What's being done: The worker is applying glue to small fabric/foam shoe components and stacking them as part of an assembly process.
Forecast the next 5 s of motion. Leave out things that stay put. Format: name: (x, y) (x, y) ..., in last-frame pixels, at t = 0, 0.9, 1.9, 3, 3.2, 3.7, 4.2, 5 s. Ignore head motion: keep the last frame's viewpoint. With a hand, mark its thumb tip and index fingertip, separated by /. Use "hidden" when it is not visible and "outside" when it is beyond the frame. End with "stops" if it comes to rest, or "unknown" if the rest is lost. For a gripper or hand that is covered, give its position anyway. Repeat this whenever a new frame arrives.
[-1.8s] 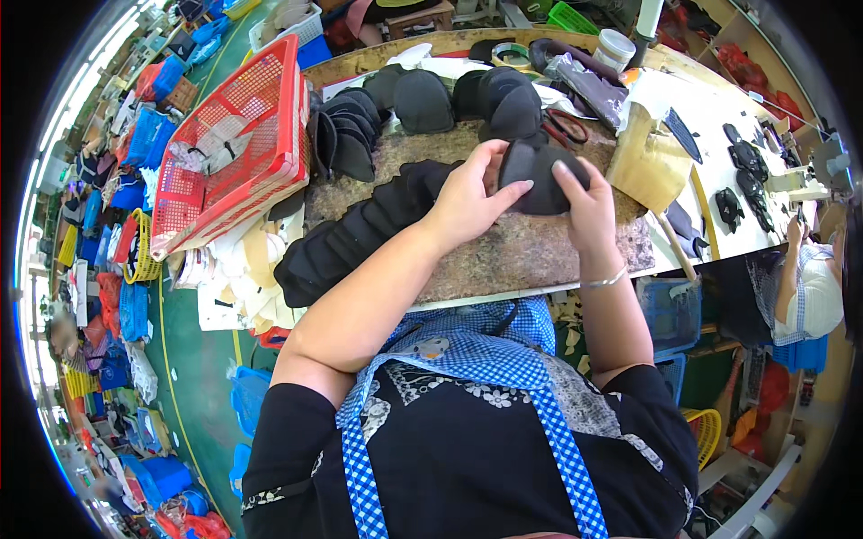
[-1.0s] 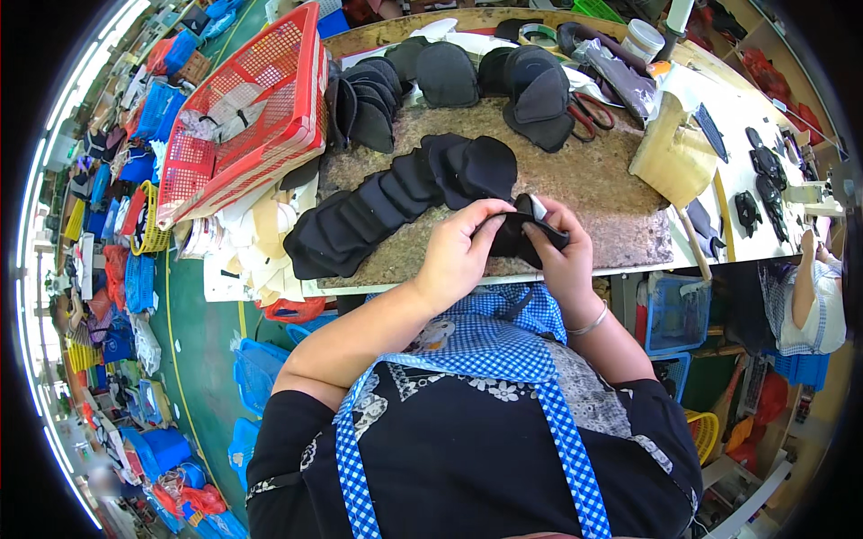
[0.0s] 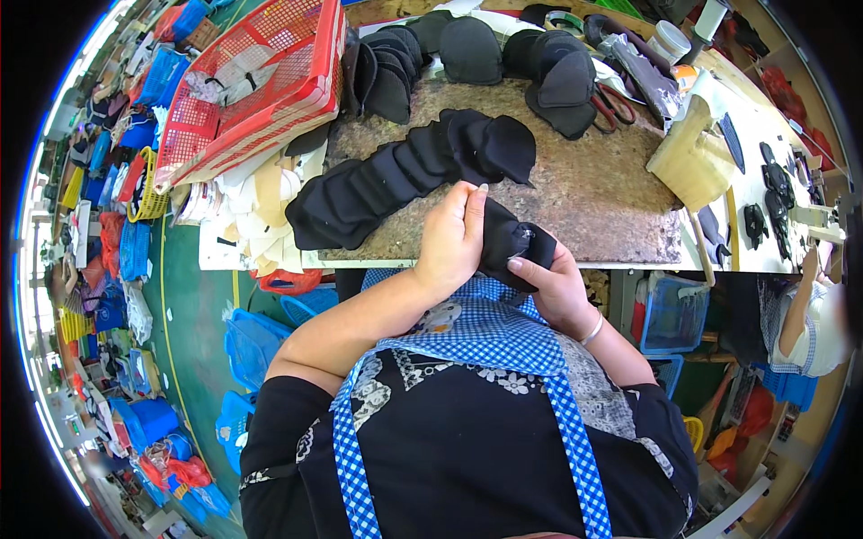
black padded shoe tongue: (512, 245) (495, 273) (490, 262) (506, 254) (503, 254) (501, 234) (526, 139) (526, 139)
black padded shoe tongue: (565, 117) (565, 117) (565, 117) (565, 117) (565, 117) (565, 117) (546, 124) (561, 100)
left hand: (484, 191)/(481, 200) (496, 192)/(487, 198) (483, 205)/(476, 203) (486, 245)/(495, 218) (479, 238)/(479, 224) (472, 265)/(481, 254) (508, 152)/(505, 112) (548, 184)/(557, 141)
right hand: (510, 266)/(506, 231) (521, 303)/(477, 259) (494, 281)/(477, 261) (535, 233)/(516, 220) (529, 235)/(519, 227) (526, 276)/(513, 243) (571, 156)/(569, 138) (599, 127)/(608, 123)

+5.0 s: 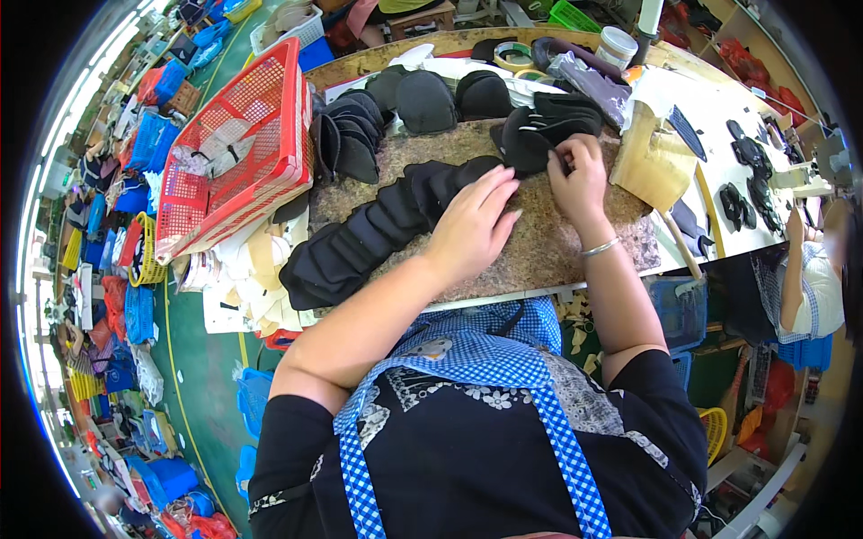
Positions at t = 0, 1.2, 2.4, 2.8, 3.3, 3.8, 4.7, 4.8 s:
black padded shoe tongue: (566, 135) (596, 187) (469, 298) (464, 302) (467, 306) (473, 299) (483, 271) (492, 260)
left hand: (514, 220)/(515, 179) (585, 235)/(570, 151) (445, 240)/(446, 249) (445, 251)/(445, 256) (449, 253)/(446, 259) (470, 228)/(466, 241) (466, 266)/(467, 244) (460, 276)/(467, 257)
right hand: (557, 154)/(565, 149) (580, 218)/(593, 196) (485, 295)/(469, 290) (467, 311)/(455, 304) (476, 306)/(457, 295) (479, 303)/(455, 274) (507, 265)/(499, 256) (514, 272)/(504, 256)

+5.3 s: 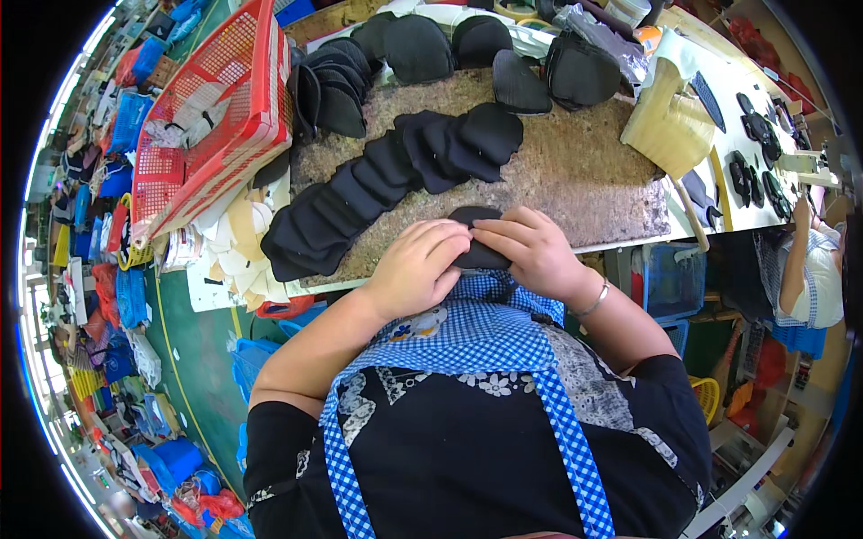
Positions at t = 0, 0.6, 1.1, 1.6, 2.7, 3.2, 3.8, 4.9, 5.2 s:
black padded shoe tongue: (477, 237) (494, 129) (497, 129) stops
black padded shoe tongue: (518, 84) (516, 77) (495, 114) (504, 183) (465, 260) (462, 260) (471, 260) (505, 225) (468, 229)
left hand: (450, 268)/(464, 245) (500, 183)/(496, 145) (468, 124)/(455, 106) (448, 174)/(426, 156) (434, 182)/(438, 184) (432, 189)/(435, 189) (450, 195)/(450, 199) (452, 186)/(442, 170) (462, 228)/(454, 189)
right hand: (511, 254)/(483, 224) (530, 111)/(527, 98) (489, 180)/(501, 138) (501, 178)/(506, 166) (497, 254)/(458, 255) (473, 276)/(456, 260) (474, 280)/(459, 260) (544, 202)/(493, 185) (510, 225)/(494, 212)

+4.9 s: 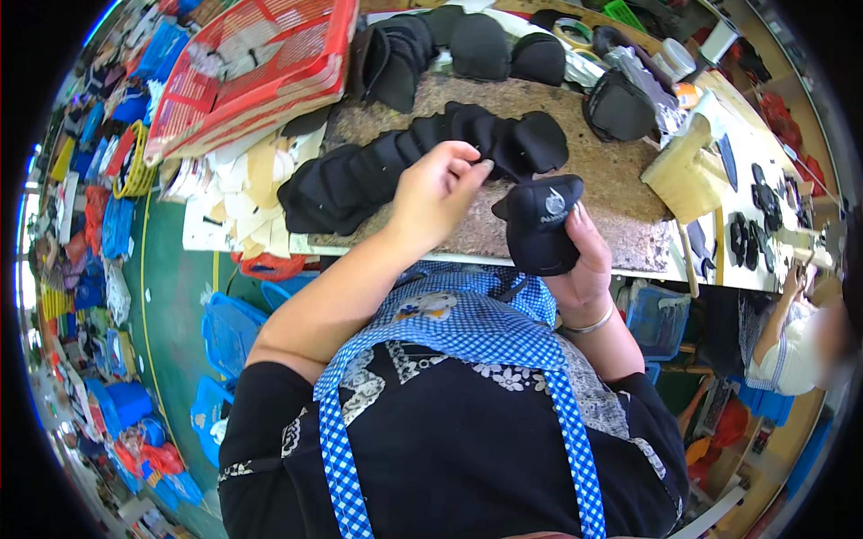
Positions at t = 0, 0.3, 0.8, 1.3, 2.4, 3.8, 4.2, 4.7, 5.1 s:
black padded shoe tongue: (541, 222) (503, 219) (509, 246) (497, 237) (544, 140) (554, 139) stops
black padded shoe tongue: (622, 108) (622, 108) (622, 108) (622, 108) (618, 105) (543, 197) (525, 221) (500, 254) (500, 262)
left hand: (490, 178)/(483, 162) (500, 216)/(499, 179) (489, 231)/(491, 214) (461, 266)/(471, 255) (520, 194)/(536, 158) (536, 213)/(538, 193) (502, 176)/(496, 190) (485, 183)/(480, 202) (492, 194)/(479, 205)
right hand: (580, 210)/(533, 185) (539, 226)/(525, 211) (536, 225)/(529, 211) (518, 274)/(502, 249) (608, 121)/(620, 98) (544, 215)/(561, 164) (526, 222)/(513, 198) (496, 258)/(478, 254) (508, 279)/(480, 253)

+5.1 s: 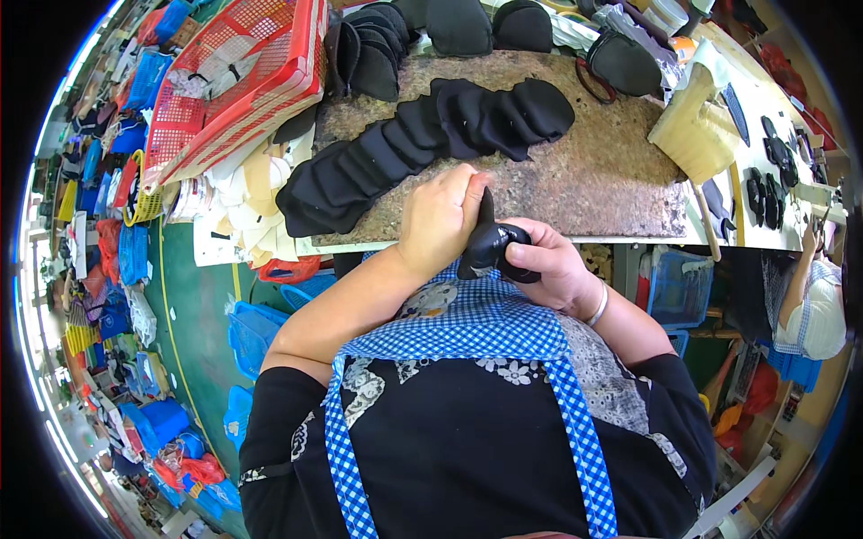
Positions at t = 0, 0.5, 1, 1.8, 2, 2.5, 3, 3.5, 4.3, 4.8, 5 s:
black padded shoe tongue: (495, 245) (488, 236) (501, 197) (502, 212) (508, 208) (558, 92) (570, 107) stops
black padded shoe tongue: (624, 65) (624, 65) (624, 65) (624, 65) (624, 65) (624, 65) (627, 60) (553, 152) (517, 229) (499, 234) (496, 242)
left hand: (485, 174)/(474, 186) (493, 152)/(484, 171) (480, 193)/(477, 155) (466, 252)/(469, 242) (484, 255)/(483, 217) (542, 155)/(547, 109) (534, 169)/(550, 115) (570, 211)/(570, 157) (494, 166)/(488, 170) (477, 168)/(476, 173) (484, 175)/(480, 181)
right hand: (508, 261)/(477, 237) (520, 253)/(480, 224) (550, 200)/(527, 178) (525, 249)/(508, 227) (537, 233)/(517, 207) (587, 95)/(590, 68) (602, 75)/(607, 71) (555, 124)/(548, 116) (524, 226)/(509, 209) (501, 246)/(486, 233) (512, 257)/(482, 228)

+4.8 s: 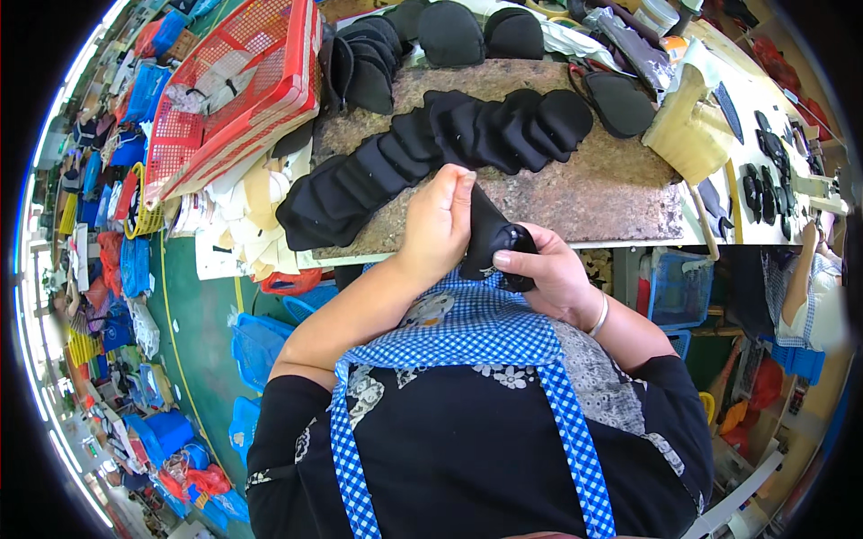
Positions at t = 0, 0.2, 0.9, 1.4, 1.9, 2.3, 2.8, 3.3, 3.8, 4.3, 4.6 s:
black padded shoe tongue: (496, 244) (492, 251) (489, 235) (486, 249) (487, 206) (496, 232) (490, 239) (482, 221) (557, 109) (555, 112) (576, 157)
black padded shoe tongue: (620, 104) (620, 104) (620, 104) (620, 104) (620, 104) (620, 104) (620, 104) (620, 104) (620, 104) (614, 98) (591, 110)
left hand: (473, 179)/(472, 184) (479, 185)/(476, 191) (461, 156)/(458, 166) (482, 176)/(475, 176) (475, 210)/(468, 179) (476, 232)/(478, 206) (475, 222)/(462, 200) (456, 264)/(461, 241) (557, 195)/(568, 136) (554, 170)/(557, 123) (562, 82)/(561, 81)
right hand: (498, 256)/(483, 243) (509, 266)/(479, 238) (546, 244)/(475, 216) (507, 256)/(467, 237) (518, 222)/(496, 204) (515, 221)/(498, 186) (516, 205)/(503, 196) (507, 255)/(487, 230) (552, 150)/(553, 112) (610, 123)/(607, 101) (616, 137)/(612, 119)

